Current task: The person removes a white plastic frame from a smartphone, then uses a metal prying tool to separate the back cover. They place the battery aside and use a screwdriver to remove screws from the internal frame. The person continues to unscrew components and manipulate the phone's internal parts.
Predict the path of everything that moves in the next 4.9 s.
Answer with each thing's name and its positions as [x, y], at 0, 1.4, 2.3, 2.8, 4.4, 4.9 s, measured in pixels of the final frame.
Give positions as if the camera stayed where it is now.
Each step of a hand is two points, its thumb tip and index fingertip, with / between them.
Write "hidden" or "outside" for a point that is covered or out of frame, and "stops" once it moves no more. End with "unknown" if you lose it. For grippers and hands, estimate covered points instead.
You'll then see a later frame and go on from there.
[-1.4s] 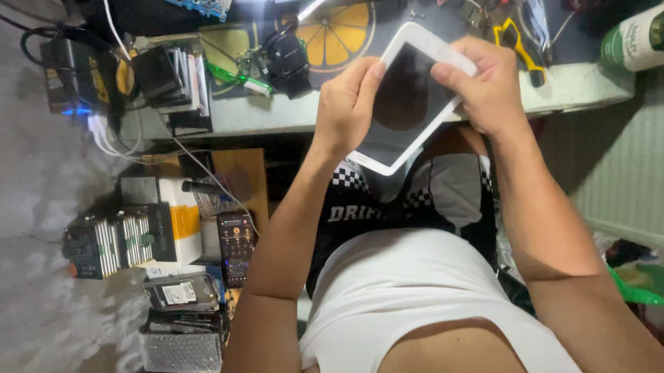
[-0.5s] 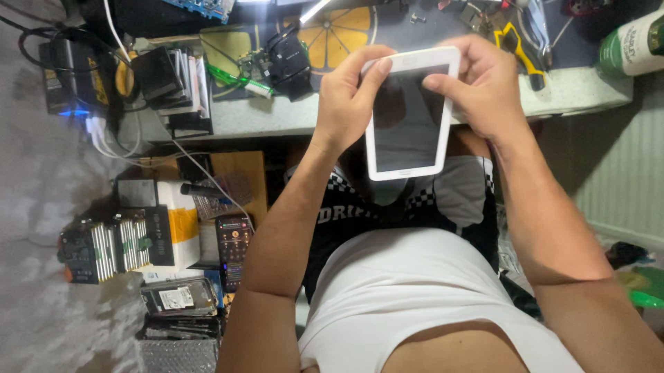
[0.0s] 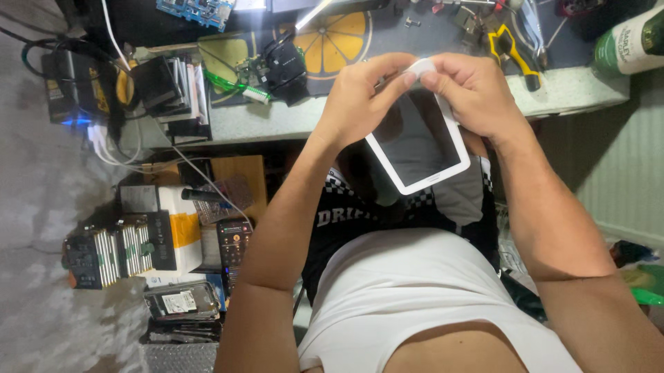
white tablet: [415, 133] [432, 104] [439, 107] [423, 101] hidden hidden
left hand: [413, 77]/[413, 60] [392, 67]/[393, 59] [397, 116]/[394, 100] [370, 106]/[375, 94] [389, 82]/[383, 69] [420, 90]/[404, 83]
right hand: [425, 79]/[415, 76] [470, 80]/[475, 69] [447, 91]/[454, 84] [439, 86]/[453, 53] outside unknown

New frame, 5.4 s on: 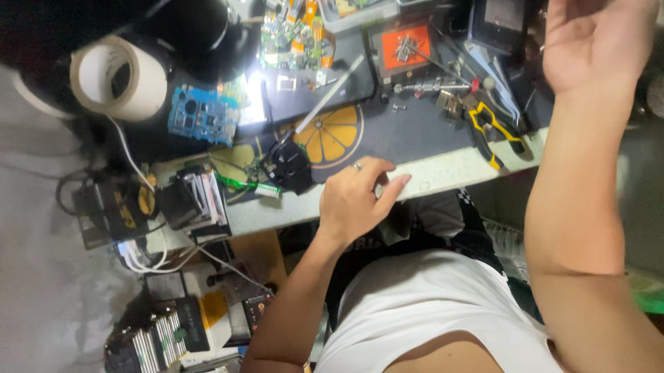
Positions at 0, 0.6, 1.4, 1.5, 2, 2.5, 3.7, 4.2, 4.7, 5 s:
black smartphone with exposed battery: [500, 19] [500, 19] [519, 7] [518, 4] [519, 19] [513, 30] [508, 37] [591, 39] [386, 123] [376, 135]
left hand: [406, 178]/[390, 169] [405, 171]/[390, 163] [398, 187]/[386, 186] [398, 186]/[385, 185] [403, 187]/[390, 184] [401, 185]/[387, 182] [484, 133]/[495, 119] [489, 117]/[502, 95] [360, 127]/[373, 114] [359, 150]/[357, 121]

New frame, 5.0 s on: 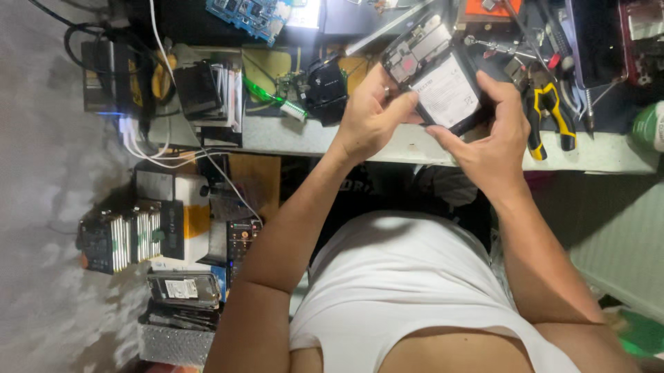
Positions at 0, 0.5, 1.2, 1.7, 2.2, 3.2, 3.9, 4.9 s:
black smartphone with exposed battery: [436, 77] [428, 88] [432, 88] [427, 86] [430, 81] [428, 71] [425, 72] [412, 104]
metal prying tool: [522, 29] [522, 29] [522, 29] [522, 29] [522, 29] [522, 29] hidden [507, 11]
left hand: [410, 90]/[416, 57] [407, 105]/[415, 69] [407, 103]/[415, 65] [402, 101]/[406, 62] [403, 99]/[408, 63] [406, 97]/[409, 63] [399, 102]/[403, 64] [388, 102]/[394, 78]
right hand: [428, 126]/[482, 78] [451, 95]/[457, 71] [470, 83]/[473, 68] [459, 105]/[457, 88] [427, 117]/[465, 72] [430, 120]/[474, 67] [427, 129]/[467, 61] [528, 34]/[526, 33]

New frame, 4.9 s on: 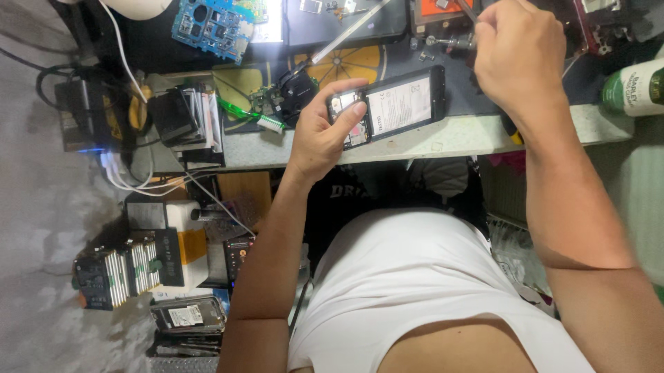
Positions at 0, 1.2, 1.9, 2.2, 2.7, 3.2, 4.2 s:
black smartphone with exposed battery: [386, 108] [396, 115] [397, 117] [395, 118] [395, 115] [393, 116] [401, 113]
metal prying tool: [467, 10] hidden hidden hidden hidden [504, 96] [501, 117]
left hand: [362, 108]/[366, 85] [372, 108]/[368, 90] [372, 109]/[368, 93] [372, 109]/[369, 93] [367, 103]/[366, 92] [365, 102]/[364, 90] [385, 121]/[367, 100]
right hand: [488, 30]/[486, 30] outside unknown

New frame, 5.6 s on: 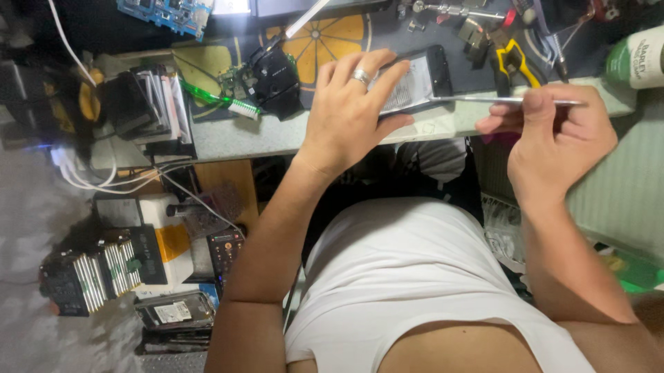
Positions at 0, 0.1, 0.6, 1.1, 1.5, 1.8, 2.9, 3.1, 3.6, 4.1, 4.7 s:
black smartphone with exposed battery: [396, 85] [397, 82] [399, 83] [403, 82] [398, 92] [395, 99] [390, 98] stops
metal prying tool: [514, 100] [505, 91] [521, 91] [511, 93] [504, 123] [486, 129] [471, 132] [474, 131] [467, 131] [472, 133] [470, 142]
left hand: [409, 118]/[405, 61] [408, 119]/[404, 63] [408, 122]/[402, 67] [410, 122]/[404, 65] [402, 131]/[406, 57] [398, 131]/[408, 53] [387, 130]/[359, 65] [368, 127]/[347, 110] [379, 123]/[350, 112] stops
right hand: [540, 91]/[535, 101] [543, 85]/[534, 96] [546, 90]/[540, 93] [528, 85]/[516, 96] [519, 122]/[518, 115] [495, 128]/[495, 123] [482, 135]/[484, 133] [487, 145]/[490, 135] [475, 133]/[478, 129] [481, 138]/[481, 134] [479, 149]/[483, 139]

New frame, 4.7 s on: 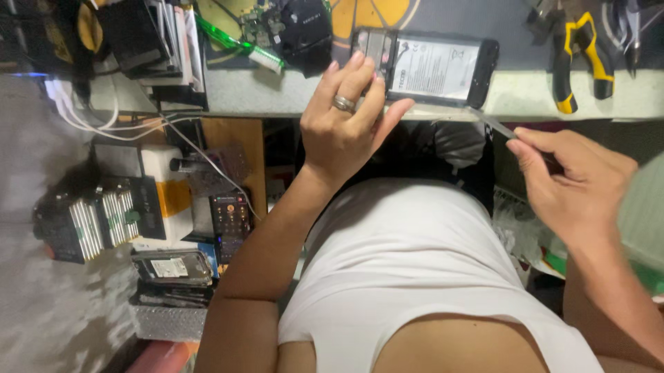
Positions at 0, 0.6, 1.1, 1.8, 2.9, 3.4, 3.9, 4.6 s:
metal prying tool: [508, 133] [455, 151] [462, 136] [450, 139] [464, 127] [479, 125] [471, 137] [463, 135]
left hand: [410, 101]/[382, 83] [402, 98]/[384, 82] [399, 100]/[386, 85] [408, 104]/[390, 90] [409, 103]/[390, 88] [410, 102]/[392, 89] [419, 108]/[414, 95] [415, 109]/[410, 93]
right hand: [517, 142]/[524, 131] [460, 155]/[467, 146] [473, 152]/[478, 139] [455, 154]/[466, 159] [491, 152]/[483, 134] [496, 157]/[490, 137] [475, 153]/[478, 132] [469, 148]/[475, 131]

